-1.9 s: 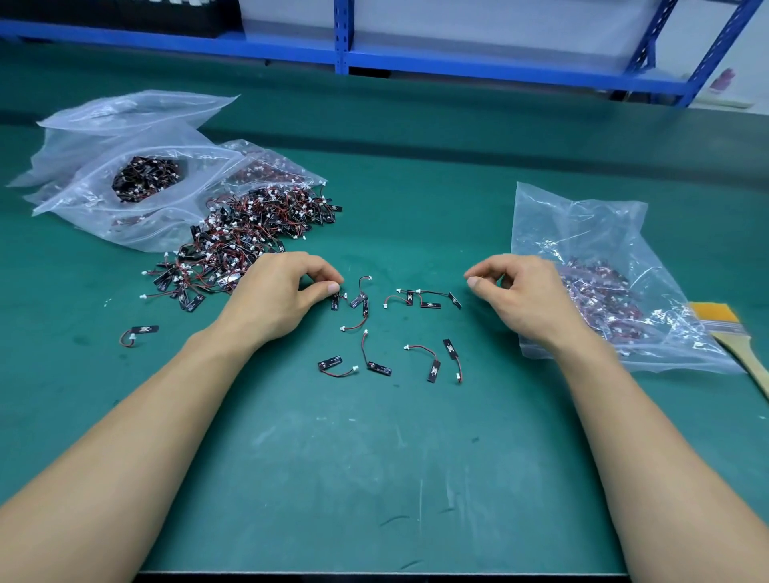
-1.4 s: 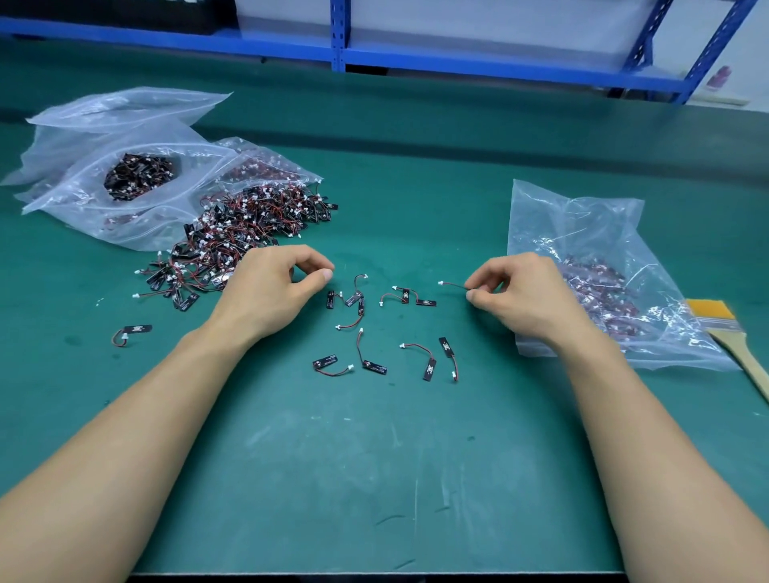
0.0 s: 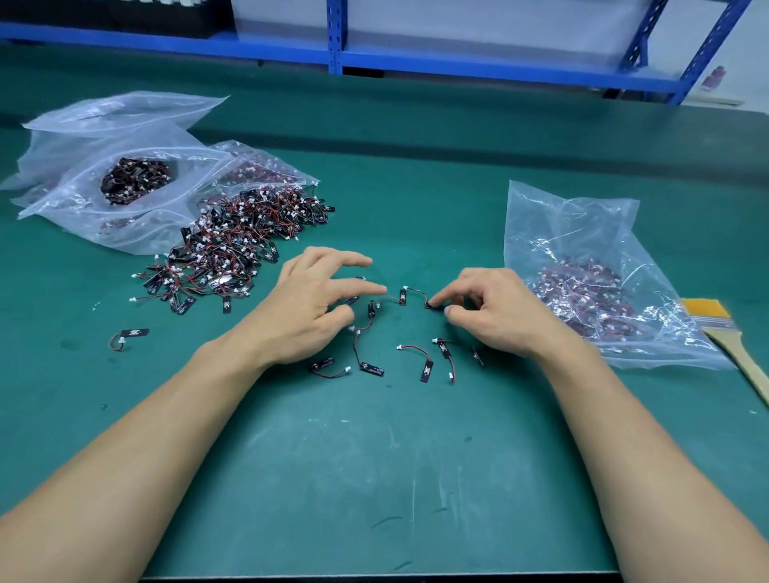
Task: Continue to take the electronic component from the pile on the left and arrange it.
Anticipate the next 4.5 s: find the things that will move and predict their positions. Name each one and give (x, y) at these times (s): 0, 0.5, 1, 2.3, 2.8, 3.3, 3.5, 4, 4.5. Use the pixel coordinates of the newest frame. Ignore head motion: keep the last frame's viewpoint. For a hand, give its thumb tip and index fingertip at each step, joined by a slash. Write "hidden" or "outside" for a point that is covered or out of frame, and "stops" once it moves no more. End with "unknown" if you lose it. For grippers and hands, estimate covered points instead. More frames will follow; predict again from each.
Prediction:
small black circuit board with wire: (430, 305) (445, 315) stops
left hand: (344, 305)/(386, 289) (309, 275)/(337, 266) (303, 271)/(332, 270) (300, 279)/(331, 269) stops
right hand: (450, 310)/(426, 307) (467, 295)/(452, 303) (464, 289)/(453, 296) stops

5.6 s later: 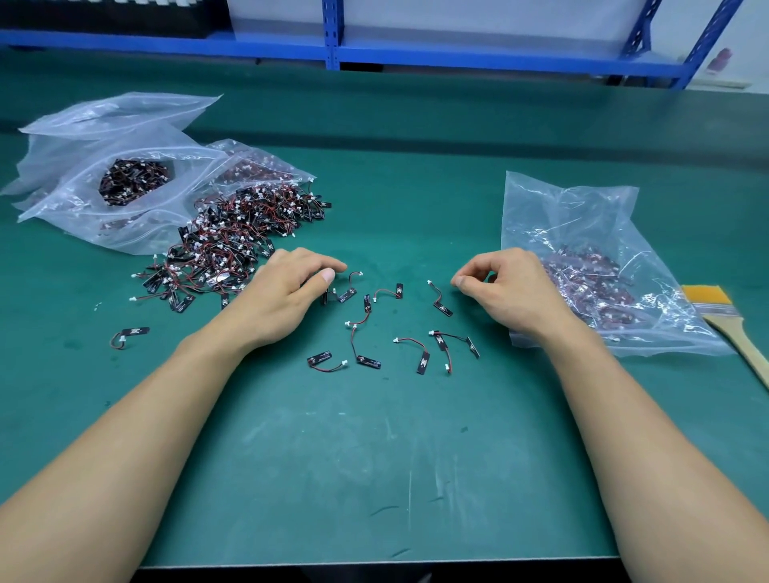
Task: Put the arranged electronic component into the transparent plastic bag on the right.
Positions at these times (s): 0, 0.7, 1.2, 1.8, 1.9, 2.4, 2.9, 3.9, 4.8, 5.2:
clear zip bag partly filled with components: (591, 274) (591, 274) (595, 263) (573, 266) (574, 265) (562, 270) (564, 274) (567, 273) (579, 268) (578, 269)
bunch of small wired circuit boards: (370, 326) (449, 326) (410, 314) (413, 309) (411, 303) (383, 300) (379, 322) (391, 317) (506, 275) hidden
left hand: (331, 270)/(346, 266) (481, 338)/(464, 301) (423, 295)/(410, 271) (440, 317)/(431, 311) (432, 308)/(423, 307) (404, 278)/(411, 272) (388, 331)/(392, 268) (421, 345)/(413, 307) (513, 270)/(512, 275) (490, 287)/(493, 273)
right hand: (459, 279)/(455, 291) (472, 271)/(479, 278) (536, 328)/(519, 324) (529, 323)/(516, 289) (541, 300)/(521, 294) (483, 262)/(475, 256) (485, 267)/(478, 264) (491, 257)/(487, 255) (511, 233)/(507, 233) (510, 239)/(502, 242)

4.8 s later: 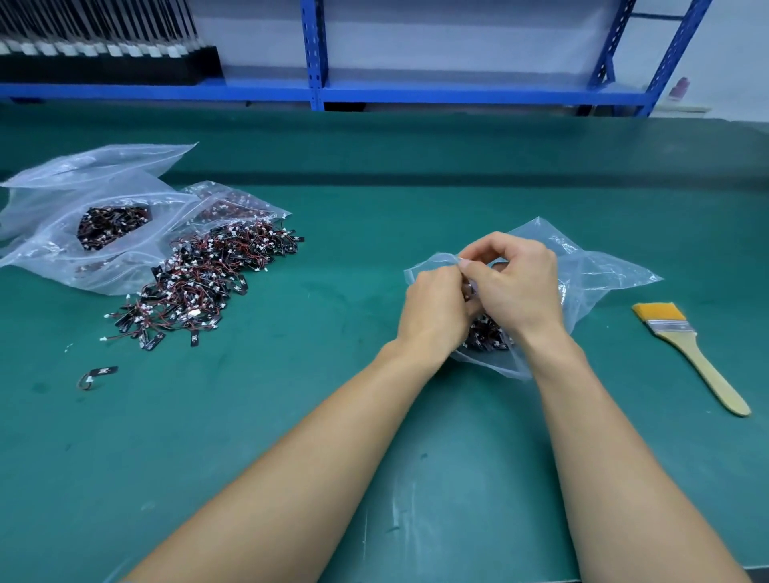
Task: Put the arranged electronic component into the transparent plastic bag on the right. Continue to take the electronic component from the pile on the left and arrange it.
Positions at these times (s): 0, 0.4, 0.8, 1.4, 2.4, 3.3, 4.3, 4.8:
small tangle of wired circuit boards: hidden hidden hidden hidden (285, 244) (343, 315) (360, 325) (383, 313)
left hand: (470, 296)/(470, 301) (448, 314)/(451, 300) (502, 331)/(493, 317) (476, 347)/(477, 324) (317, 275)/(307, 255) (328, 312)/(338, 296) (321, 328)/(315, 307) (317, 334)/(325, 326)
right hand: (464, 262)/(459, 262) (463, 268)/(455, 271) (464, 268)/(453, 270) (472, 268)/(469, 264) (395, 299)/(417, 317) (389, 311)/(396, 304) (372, 327)/(375, 327) (390, 314)/(396, 320)

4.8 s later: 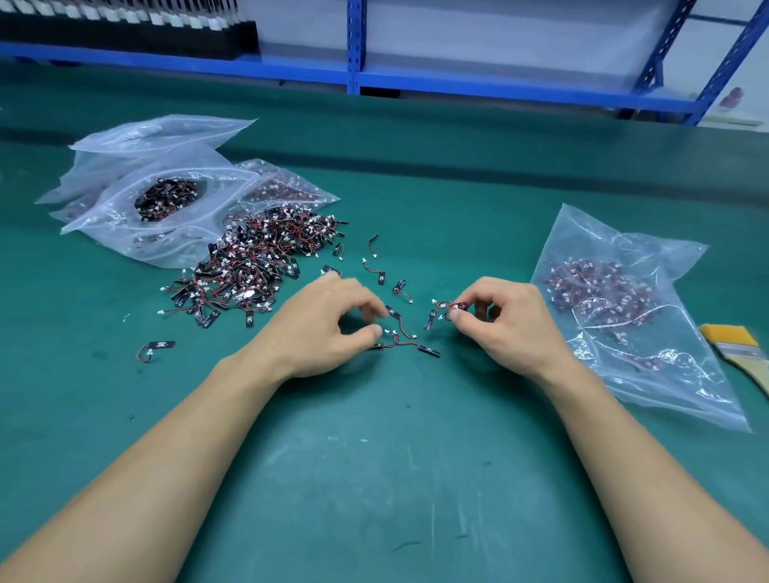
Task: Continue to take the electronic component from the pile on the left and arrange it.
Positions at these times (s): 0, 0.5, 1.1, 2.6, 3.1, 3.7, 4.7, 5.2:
small tangle of wired circuit boards: (445, 311) (442, 313) (443, 312) hidden (440, 328) (436, 327) hidden hidden
small black circuit board with wire: (377, 346) (377, 346) (365, 330) (372, 332) hidden hidden (390, 348) (390, 348)
small black circuit board with wire: (428, 351) (428, 351) (403, 333) (406, 354) (411, 355) (391, 354) (407, 348) (407, 348)
left hand: (379, 327)/(386, 319) (349, 302)/(359, 269) (365, 337)/(369, 325) (370, 334)/(372, 333) (412, 360)/(420, 348) (393, 355)/(398, 349) (372, 331)/(381, 323) (377, 326)/(383, 321)
right hand: (451, 312)/(458, 319) (451, 313)/(457, 321) (449, 310)/(450, 315) (397, 334)/(408, 340) (431, 344)/(424, 324) (424, 344)/(426, 320) (468, 354)/(462, 351) (450, 347)/(454, 351)

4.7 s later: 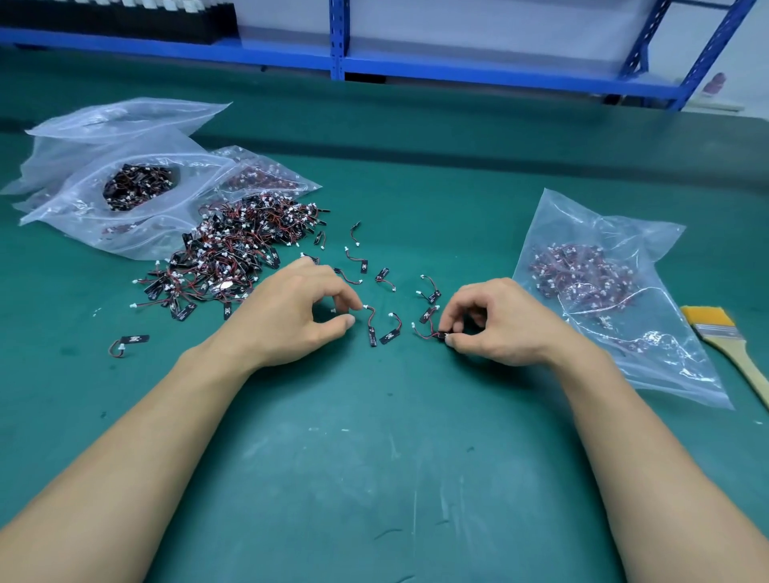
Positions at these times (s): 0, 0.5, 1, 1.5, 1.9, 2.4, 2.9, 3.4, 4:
small black circuit board with wire: (440, 335) (429, 330) (415, 345) stops
small black circuit board with wire: (428, 314) (428, 314) (428, 314) (428, 314) (429, 306) (433, 305) (432, 309) (446, 283) (341, 369)
small black circuit board with wire: hidden hidden (333, 325) (337, 321) (338, 318) (349, 327) (339, 340) stops
left hand: (353, 320)/(361, 311) (357, 314)/(363, 309) (335, 290)/(343, 288) (339, 303)/(347, 304) (335, 311)/(344, 308) (353, 329)/(357, 326) (347, 300)/(353, 299) (336, 278)/(342, 279) (336, 278)/(342, 277)
right hand: (451, 341)/(444, 338) (431, 334)/(436, 338) (438, 330)/(449, 333) (444, 301)/(453, 303) (418, 311)/(421, 301) (425, 310)/(427, 308) (431, 310)/(432, 313) (441, 284)/(441, 286) (350, 358)/(347, 354)

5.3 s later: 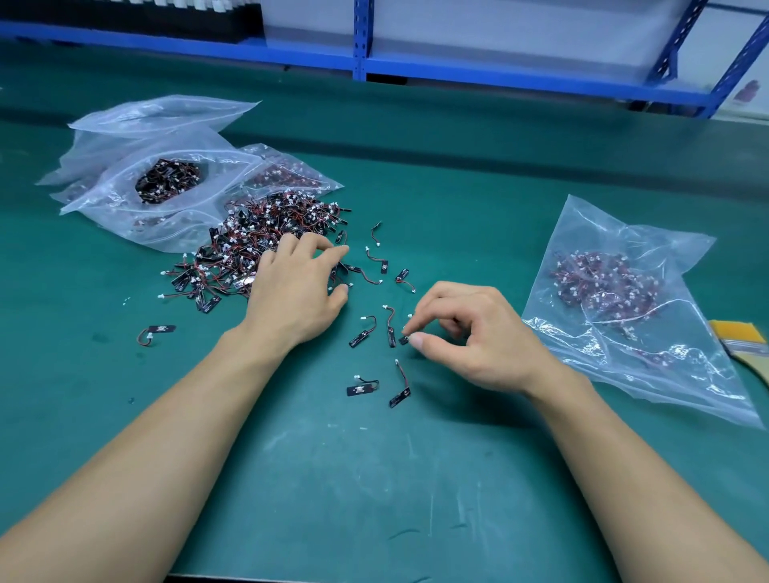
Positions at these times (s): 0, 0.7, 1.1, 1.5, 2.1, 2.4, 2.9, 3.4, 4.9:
small black circuit board with wire: hidden (349, 251) (357, 235) (427, 306) (446, 403) stops
small black circuit board with wire: hidden hidden hidden hidden (408, 291) (425, 310) (435, 319) (491, 395) (502, 401)
left hand: (345, 279)/(343, 242) (340, 247)/(334, 247) (347, 227)/(339, 235) (413, 297)/(411, 299) (408, 288)/(414, 284) (419, 305)/(425, 298) (424, 312)/(427, 290) (392, 289)/(413, 295) (355, 280)/(369, 274)
right hand: (414, 339)/(409, 341) (425, 308)/(429, 319) (442, 285)/(439, 287) (441, 283)/(445, 296) (442, 323)/(439, 310) (435, 318)/(439, 315) (440, 323)/(449, 327) (488, 402)/(481, 388) (475, 297)/(480, 306)

